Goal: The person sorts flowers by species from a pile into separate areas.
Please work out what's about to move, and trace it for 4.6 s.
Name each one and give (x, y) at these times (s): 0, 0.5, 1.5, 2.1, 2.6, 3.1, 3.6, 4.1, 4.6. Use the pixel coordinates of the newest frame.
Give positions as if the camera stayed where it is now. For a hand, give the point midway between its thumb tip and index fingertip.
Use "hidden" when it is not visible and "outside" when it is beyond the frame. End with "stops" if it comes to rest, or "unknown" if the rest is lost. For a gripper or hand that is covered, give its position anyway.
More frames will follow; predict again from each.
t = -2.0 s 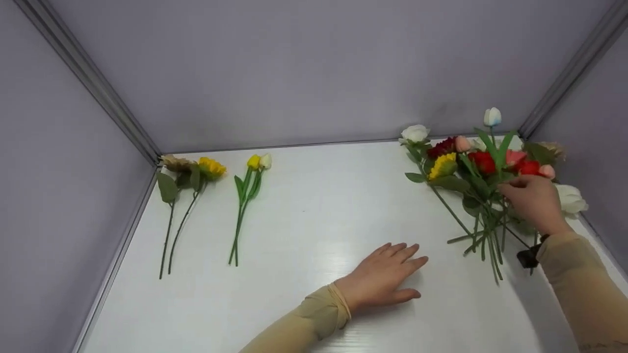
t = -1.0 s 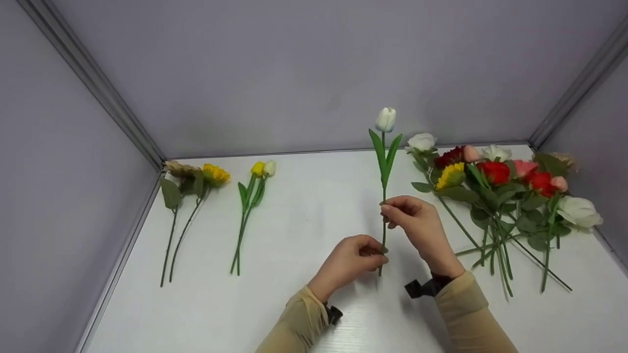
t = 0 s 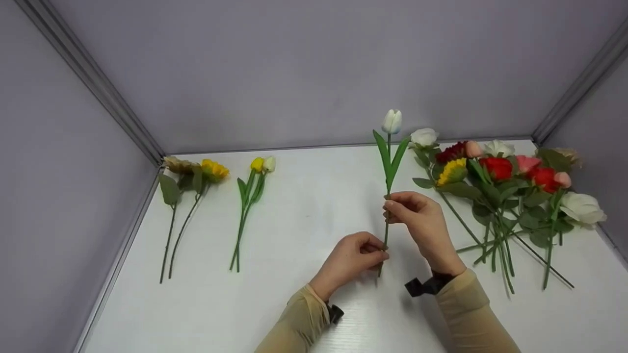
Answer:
white tulip with blue base: (389, 186) (381, 187) (257, 200) stops
peach tulip with spread leaves: (490, 192) (490, 192) (490, 192) (490, 192) (490, 192) (490, 192) (494, 199) (510, 194) (428, 182)
left hand: (387, 251) (373, 248) (255, 244) (268, 237) (359, 253) (442, 299) (457, 304) (449, 289) (404, 249)
right hand: (386, 198) (377, 199) (291, 224) (330, 212) (443, 190) (502, 208) (499, 214) (515, 206) (427, 195)

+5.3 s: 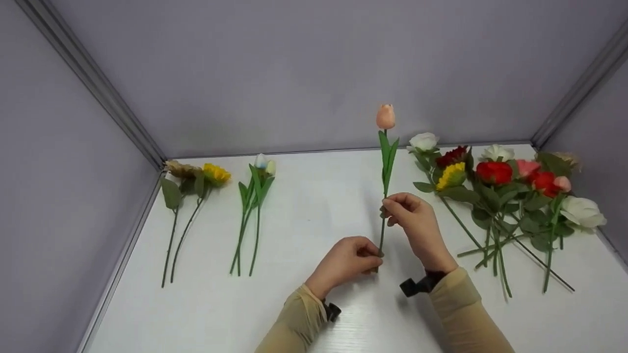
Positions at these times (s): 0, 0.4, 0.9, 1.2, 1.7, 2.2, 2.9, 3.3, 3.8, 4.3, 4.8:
peach tulip with spread leaves: (386, 186) (383, 189) (386, 188) (387, 187) (378, 190) (296, 196) (266, 210) (267, 213) stops
left hand: (381, 257) (381, 261) (381, 250) (380, 248) (372, 248) (279, 242) (248, 245) (248, 247) (256, 236) (341, 243) (442, 278)
right hand: (382, 200) (381, 202) (383, 200) (384, 200) (377, 201) (327, 216) (280, 228) (288, 223) (308, 218) (419, 202) (525, 244)

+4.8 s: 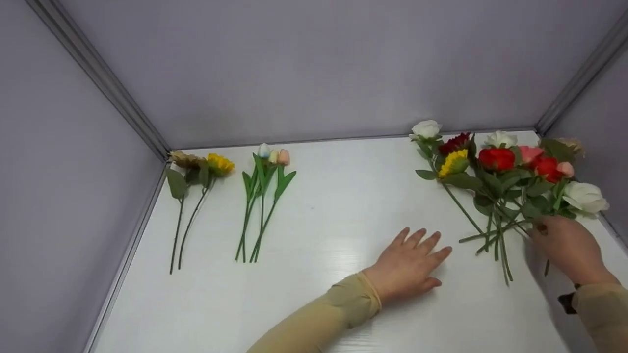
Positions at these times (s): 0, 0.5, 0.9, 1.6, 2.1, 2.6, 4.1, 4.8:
yellow sunflower: (485, 192) (484, 193) (482, 192) (471, 209) (460, 193) (360, 175) (345, 172) (301, 167)
right hand: (526, 228) (526, 240) (522, 242) (518, 248) (486, 242) (378, 225) (352, 249) (338, 233)

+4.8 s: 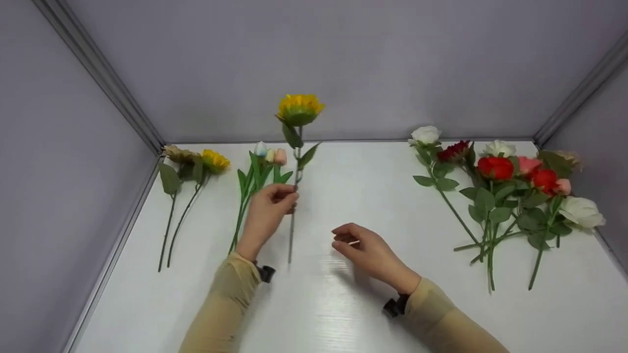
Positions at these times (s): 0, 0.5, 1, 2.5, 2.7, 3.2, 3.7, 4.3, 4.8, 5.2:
yellow sunflower: (298, 169) (172, 189) (175, 204) stops
peach tulip with upright leaves: (549, 223) (549, 223) (549, 223) (549, 223) (549, 223) (548, 227) (537, 209) (407, 173) (393, 175) (399, 189)
left hand: (297, 191) (172, 202) (178, 213) (430, 289) (456, 299) unknown
right hand: (333, 237) (270, 225) (270, 232) (547, 238) (539, 248) (533, 245) (525, 228) (401, 195) (387, 196) (395, 192)

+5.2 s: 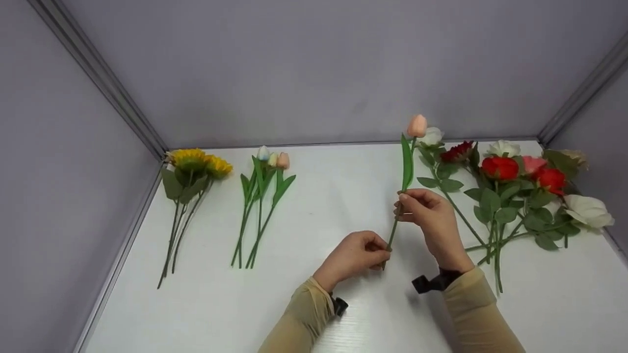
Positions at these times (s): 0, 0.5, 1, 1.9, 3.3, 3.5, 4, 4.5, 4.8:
peach tulip with upright leaves: (403, 191) (401, 193) (395, 194) (263, 204) stops
large red rose: (496, 212) (496, 212) (496, 212) (496, 212) (496, 212) (499, 213) (498, 211) (492, 202) (423, 187)
left hand: (390, 252) (390, 242) (384, 240) (253, 229) (411, 283) (432, 291) (438, 295) (429, 272) (404, 243)
right hand: (399, 194) (397, 196) (390, 197) (309, 232) (504, 212) (498, 227) (492, 231) (482, 212) (418, 200)

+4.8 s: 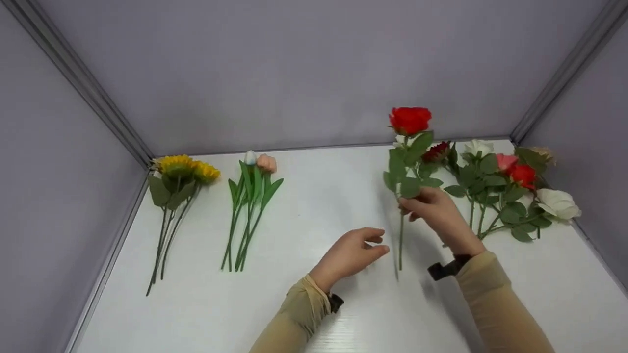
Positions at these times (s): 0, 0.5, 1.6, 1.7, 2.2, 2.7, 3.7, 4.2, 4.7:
large red rose: (403, 184) (358, 183) (365, 183) (364, 183) (330, 189) (335, 195) stops
left hand: (388, 239) (364, 243) (363, 242) (362, 241) (336, 234) (335, 237) (337, 236) (369, 232) (427, 285)
right hand: (401, 197) (357, 200) (363, 197) (362, 196) (357, 194) (351, 212) (359, 215) (416, 197) (522, 222)

